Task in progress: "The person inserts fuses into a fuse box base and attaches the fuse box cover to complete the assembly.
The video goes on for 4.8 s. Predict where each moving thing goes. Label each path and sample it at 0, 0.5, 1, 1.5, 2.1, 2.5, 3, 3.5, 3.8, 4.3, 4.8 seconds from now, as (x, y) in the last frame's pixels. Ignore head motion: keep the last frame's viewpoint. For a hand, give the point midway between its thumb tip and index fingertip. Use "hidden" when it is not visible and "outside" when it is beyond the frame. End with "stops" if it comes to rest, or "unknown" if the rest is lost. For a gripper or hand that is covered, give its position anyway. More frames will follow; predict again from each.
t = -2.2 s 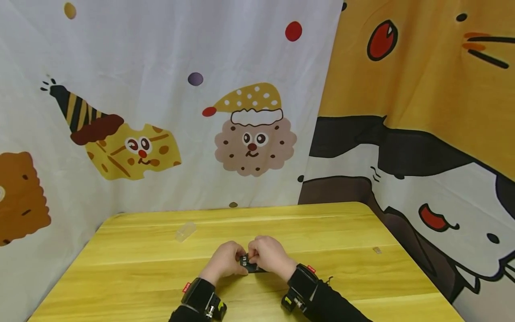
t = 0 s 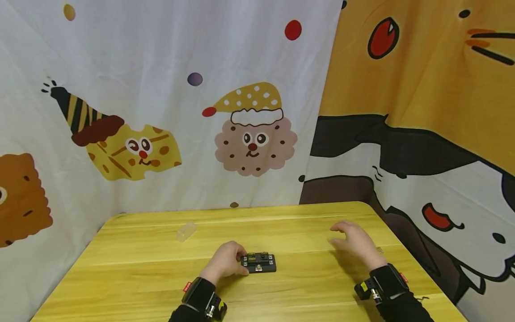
small orange blade fuse: (379, 251) (379, 251) (379, 251) (376, 248) (376, 248) (377, 249) (378, 250) (378, 254) (368, 253) (337, 245) (308, 244)
right hand: (335, 236) (364, 230) (376, 236) (380, 245) (380, 249) (381, 249) (383, 252) (383, 253) (372, 249) (341, 241) (311, 241)

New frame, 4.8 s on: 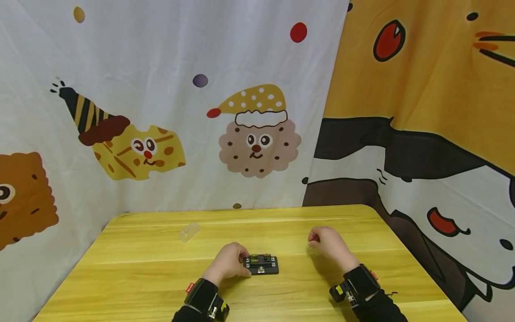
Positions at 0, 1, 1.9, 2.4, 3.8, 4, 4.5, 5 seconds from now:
small orange blade fuse: (311, 246) (273, 252) (265, 260) stops
right hand: (314, 244) (275, 253) (268, 260) (267, 262) (266, 263) (267, 263) (266, 263) (271, 258)

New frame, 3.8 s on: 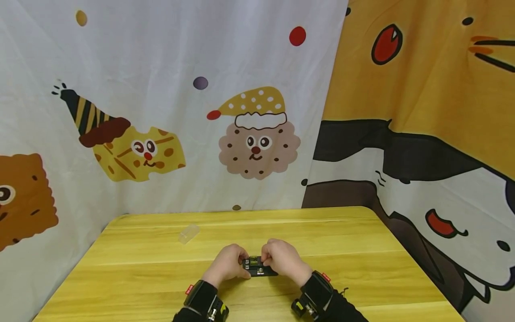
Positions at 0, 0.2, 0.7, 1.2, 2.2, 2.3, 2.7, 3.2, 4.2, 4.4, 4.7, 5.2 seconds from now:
left hand: (252, 270) (252, 271) (251, 271) (252, 270) (252, 270) (252, 270) (252, 270) (251, 271) (214, 236) (202, 231) (193, 232) (188, 239)

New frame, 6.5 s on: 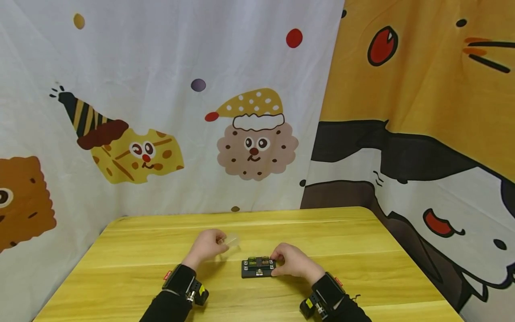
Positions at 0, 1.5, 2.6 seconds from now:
clear plastic fuse box cover: (229, 242) (259, 256) (260, 261)
left hand: (229, 245) (258, 259) (258, 263)

